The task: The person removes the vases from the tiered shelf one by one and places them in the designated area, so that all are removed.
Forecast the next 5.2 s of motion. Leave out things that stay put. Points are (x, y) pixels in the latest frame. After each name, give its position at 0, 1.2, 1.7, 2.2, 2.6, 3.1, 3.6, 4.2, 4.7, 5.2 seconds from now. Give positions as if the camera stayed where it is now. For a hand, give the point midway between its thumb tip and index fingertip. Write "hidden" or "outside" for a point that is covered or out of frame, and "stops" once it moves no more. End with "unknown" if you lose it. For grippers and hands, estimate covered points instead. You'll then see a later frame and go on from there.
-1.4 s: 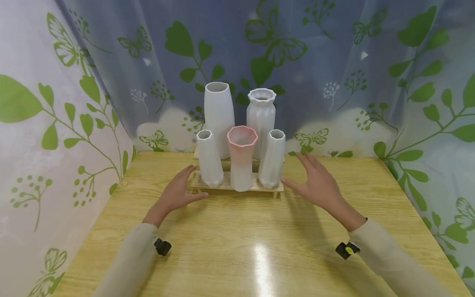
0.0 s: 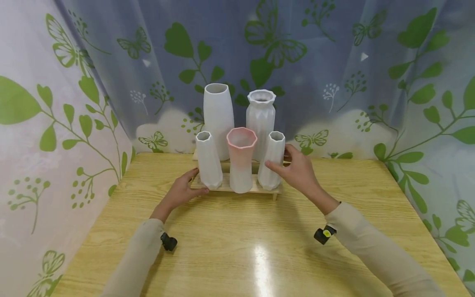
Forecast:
small white ribbed vase: (272, 161) (282, 159) (293, 157) (309, 157) (323, 154) (339, 151) (353, 150) (362, 148) (370, 149) (371, 150)
right hand: (270, 154) (280, 153) (291, 152) (306, 152) (319, 149) (335, 145) (348, 145) (357, 145) (365, 144) (366, 145)

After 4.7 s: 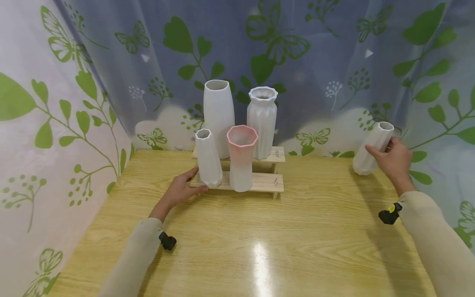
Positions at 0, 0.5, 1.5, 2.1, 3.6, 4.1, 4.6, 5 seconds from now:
right hand: (367, 143) (369, 144) (369, 146) (372, 145) (352, 152) (331, 149) (308, 152) (290, 153)

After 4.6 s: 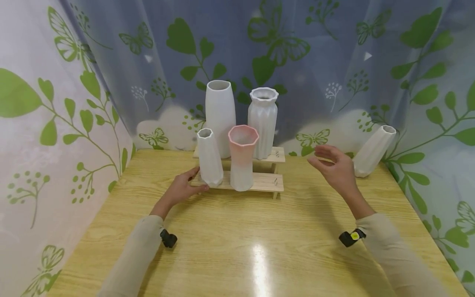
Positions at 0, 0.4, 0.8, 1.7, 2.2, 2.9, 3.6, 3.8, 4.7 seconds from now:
pink and white vase: (242, 158) (242, 158) (242, 158) (242, 158) (243, 158) (242, 159) (252, 159) (255, 159) (277, 158)
right hand: (308, 152) (290, 153) (273, 155) (245, 159) (240, 159) (240, 159) (249, 159) (252, 159) (272, 159)

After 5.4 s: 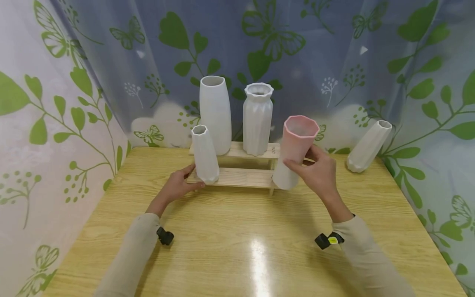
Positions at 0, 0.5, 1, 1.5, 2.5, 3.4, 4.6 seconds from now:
pink and white vase: (294, 153) (306, 151) (317, 148) (330, 143) (343, 140) stops
right hand: (288, 153) (299, 152) (309, 150) (321, 144) (334, 141) stops

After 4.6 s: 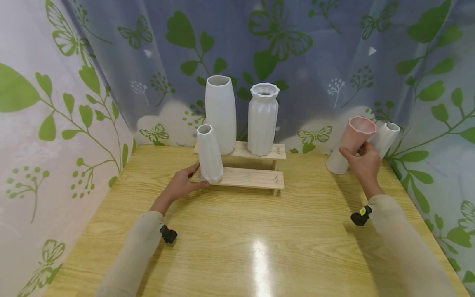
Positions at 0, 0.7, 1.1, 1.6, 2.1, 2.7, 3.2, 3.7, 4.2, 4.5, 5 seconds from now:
right hand: (342, 146) (347, 152) (336, 156) (320, 155) (303, 154) (280, 153) (263, 156) (242, 158) (227, 156) (220, 157) (212, 155)

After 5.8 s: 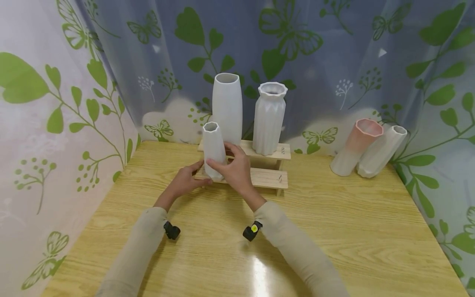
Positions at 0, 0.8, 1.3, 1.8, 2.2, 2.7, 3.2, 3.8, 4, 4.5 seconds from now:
small white ribbed vase: (215, 152) (216, 154) (228, 153) (244, 153) (257, 153) (273, 156) (294, 156) (311, 155) (314, 154) (318, 146)
right hand: (215, 151) (217, 154) (228, 152) (244, 153) (257, 153) (272, 155) (293, 155) (308, 155) (310, 153) (315, 146)

